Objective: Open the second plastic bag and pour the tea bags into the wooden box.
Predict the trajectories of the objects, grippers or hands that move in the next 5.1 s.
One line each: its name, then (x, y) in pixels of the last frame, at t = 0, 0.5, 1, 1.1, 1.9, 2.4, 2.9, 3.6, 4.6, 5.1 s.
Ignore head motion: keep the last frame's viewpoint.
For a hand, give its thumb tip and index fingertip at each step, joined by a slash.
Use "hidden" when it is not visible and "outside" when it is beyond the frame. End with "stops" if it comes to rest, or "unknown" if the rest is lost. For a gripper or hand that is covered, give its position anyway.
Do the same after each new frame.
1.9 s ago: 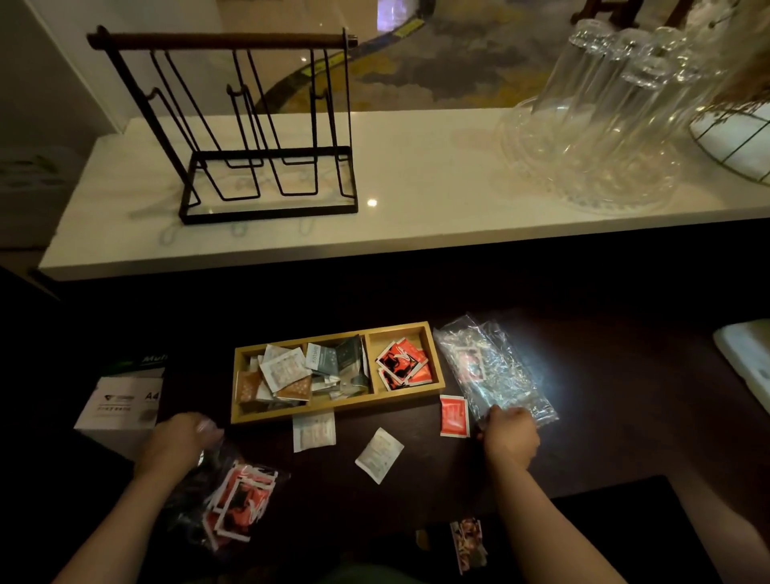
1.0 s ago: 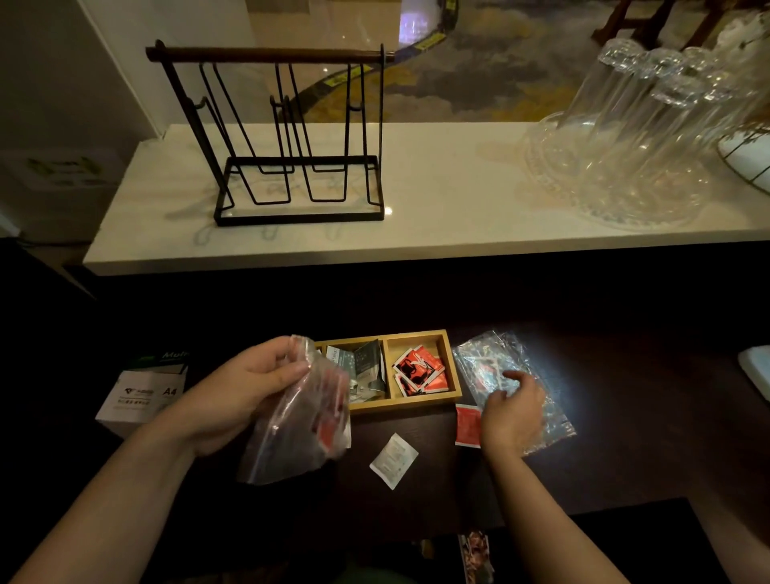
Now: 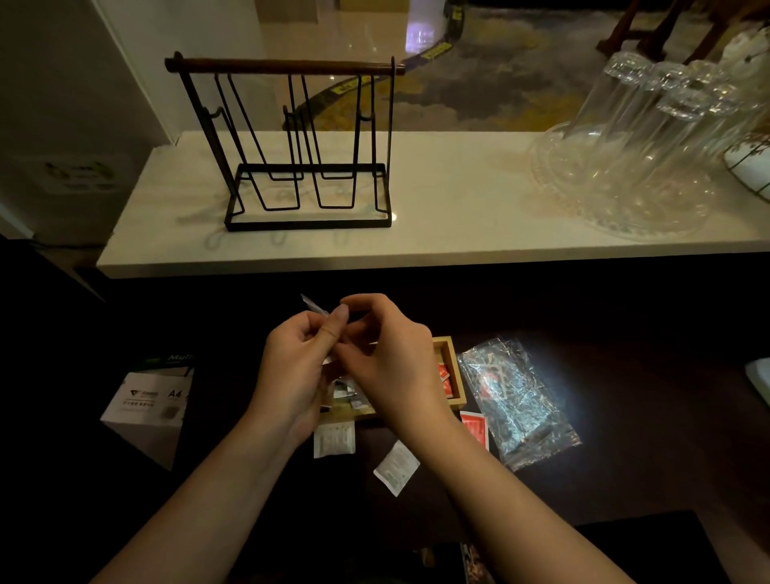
clear zip plastic bag: (337, 367) (361, 385) (354, 389) (356, 389) (369, 387) (362, 381) (356, 389) (351, 372) (343, 358) (353, 337)
bunch of red tea bags: (352, 413) (362, 412) (366, 408) (367, 407) (372, 401) (365, 394) (354, 392) (340, 390) (328, 371) (324, 350)
left hand: (345, 307)/(353, 325) (351, 322)/(355, 338) (353, 345)/(366, 354) (354, 345)/(363, 361) (342, 339)/(352, 342) (339, 330)/(347, 355) (344, 332)/(349, 348) (320, 333)/(325, 329) (299, 356)/(319, 379) (300, 348)/(316, 361)
right hand: (333, 340)/(340, 299) (356, 340)/(356, 321) (357, 349)/(351, 324) (353, 351)/(347, 329) (351, 348)/(353, 331) (346, 350)/(355, 329) (351, 337)/(346, 337) (412, 315)/(402, 309) (330, 303)/(327, 296) (386, 290)/(390, 288)

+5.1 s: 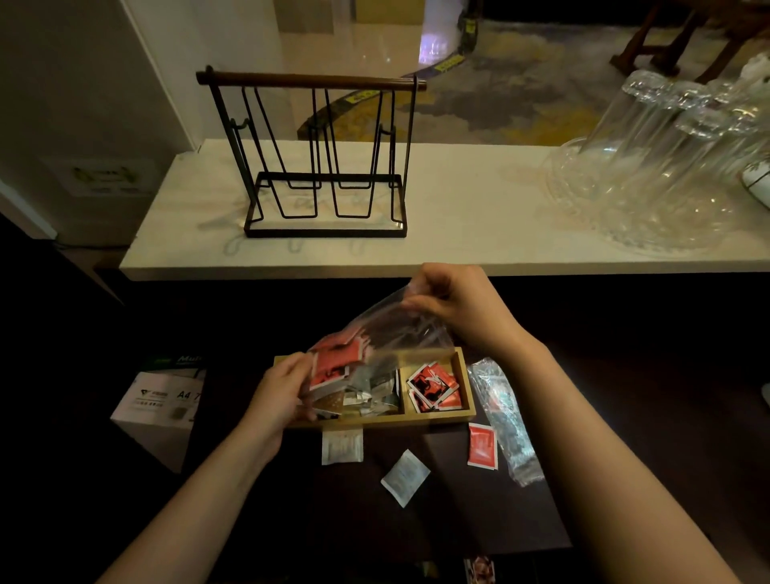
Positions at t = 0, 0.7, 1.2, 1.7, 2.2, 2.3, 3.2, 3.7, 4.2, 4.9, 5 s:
clear zip plastic bag: (367, 346) (396, 360) (405, 358) (406, 361) (420, 369) (425, 370) (433, 365) (430, 354) (423, 354) (419, 347) (450, 340)
bunch of red tea bags: (338, 358) (369, 358) (409, 366) (419, 371) (428, 380) (432, 382) (435, 379) (434, 372) (438, 382) stops
left hand: (314, 355)/(329, 368) (337, 347)/(347, 329) (362, 344)/(369, 362) (367, 346)/(366, 364) (384, 349)/(390, 371) (391, 354)/(392, 375) (410, 351)/(406, 366) (398, 350)/(386, 365) (389, 348)/(381, 365) (347, 343)/(350, 351) (346, 351)/(349, 356)
right hand: (402, 300)/(406, 299) (448, 343)/(456, 346) (453, 359)/(457, 360) (457, 365)/(460, 368) (462, 369)/(455, 365) (465, 371)/(459, 362) (464, 364)/(460, 354) (465, 365)/(463, 354) (465, 367)/(459, 358) (473, 373)/(469, 348) (494, 373)/(496, 346)

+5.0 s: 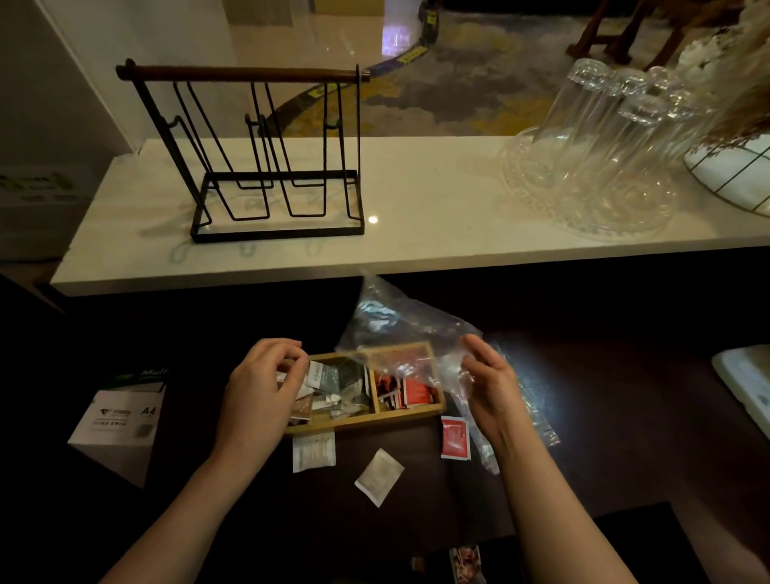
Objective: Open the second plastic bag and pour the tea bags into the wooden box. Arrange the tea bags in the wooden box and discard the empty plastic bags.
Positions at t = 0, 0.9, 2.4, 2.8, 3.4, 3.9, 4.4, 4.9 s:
clear zip plastic bag: (411, 337) (500, 407) (498, 413) stops
white and brown tea bag: (314, 450) hidden (320, 455) (335, 456) (296, 413) (280, 388) (286, 386) (277, 385)
white and brown tea bag: (379, 477) (379, 477) (372, 465) (372, 440) (307, 407) (286, 395) (301, 401) (288, 403)
left hand: (304, 357)/(309, 361) (360, 446)/(361, 434) (293, 505)/(305, 470) (340, 450)/(349, 445) (304, 401)/(306, 390) (281, 384)/(265, 367) (306, 398)/(290, 375) (295, 409)/(295, 374)
right hand: (460, 365)/(460, 339) (510, 447)/(524, 438) (373, 466)/(379, 466) (366, 447)/(362, 439) (395, 418)/(375, 410) (473, 407)/(455, 390) (479, 418)/(461, 402) (481, 414)/(461, 399)

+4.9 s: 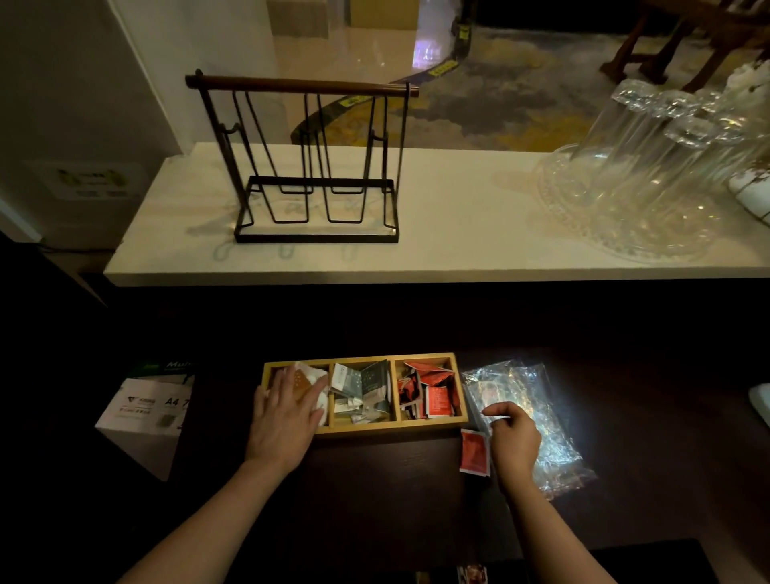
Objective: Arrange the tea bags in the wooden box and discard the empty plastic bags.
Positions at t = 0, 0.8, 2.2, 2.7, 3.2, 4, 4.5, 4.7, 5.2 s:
clear zip plastic bag: (532, 419) (543, 423) (347, 424) (298, 434) (306, 437) (326, 428) (343, 423) (353, 414) (355, 406)
crinkled empty clear plastic bags: (539, 427) (544, 429) (344, 428) (297, 437) (305, 440) (325, 432) (341, 426) (352, 418) (355, 407)
white and brown tea bag: (303, 385) (286, 386) stops
white and brown tea bag: (313, 403) (298, 410) stops
red tea bag: (474, 452) (474, 452) (474, 452) (474, 439) (485, 400) (435, 374) (421, 383) hidden hidden
red tea bag: hidden hidden (495, 398) (495, 398) (499, 392) (434, 369) (420, 378) hidden hidden
left hand: (318, 410)/(320, 376) (369, 410)/(361, 381) (313, 416)/(317, 414) (265, 429)/(268, 425) (275, 431)/(275, 428) (296, 420)/(294, 419) (310, 418)/(306, 408) (320, 411)/(325, 387) (297, 356)/(331, 361)
right hand: (504, 430)/(484, 413) (489, 425)/(503, 399) (452, 401)/(455, 404) (458, 445)/(484, 444) (489, 395)/(501, 402) (441, 371)/(436, 355) (425, 383)/(422, 366) (402, 354)/(394, 349) (376, 366)/(362, 347)

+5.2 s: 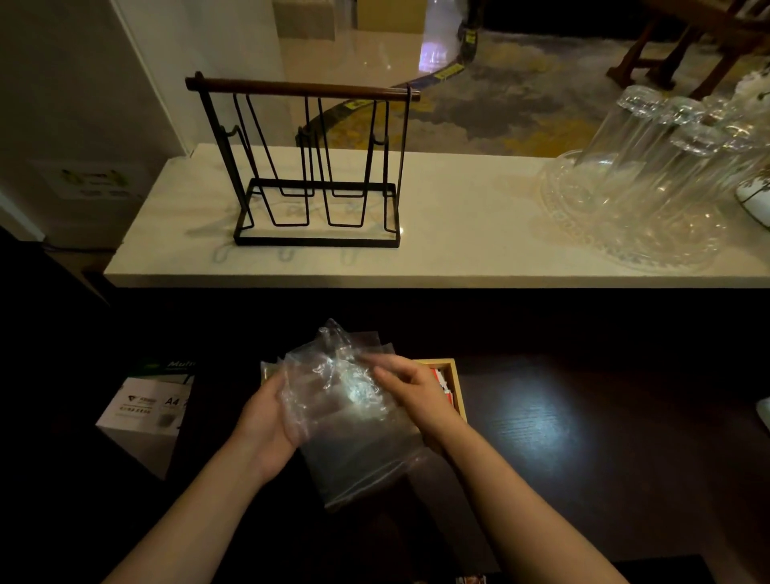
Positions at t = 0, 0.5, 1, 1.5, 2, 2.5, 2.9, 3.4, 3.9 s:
clear zip plastic bag: (349, 415) (349, 398) (339, 386) (359, 421) (397, 427) (451, 384) (594, 483) outside outside
crinkled empty clear plastic bags: (349, 415) (349, 402) (339, 390) (359, 424) (397, 430) (451, 386) (593, 485) outside outside
left hand: (294, 361)/(328, 366) (275, 350)/(333, 356) (315, 382)/(316, 370) (290, 374)/(326, 376) (355, 398)/(376, 415) (429, 419)/(440, 403) (530, 492)/(538, 482) (580, 561)/(601, 538) (573, 560)/(594, 540)
right hand: (373, 372)/(360, 353) (375, 349)/(365, 342) (363, 383)/(362, 378) (403, 397)/(394, 405) (445, 414)/(430, 419) (453, 437)/(443, 414) (558, 488)/(552, 479) outside outside

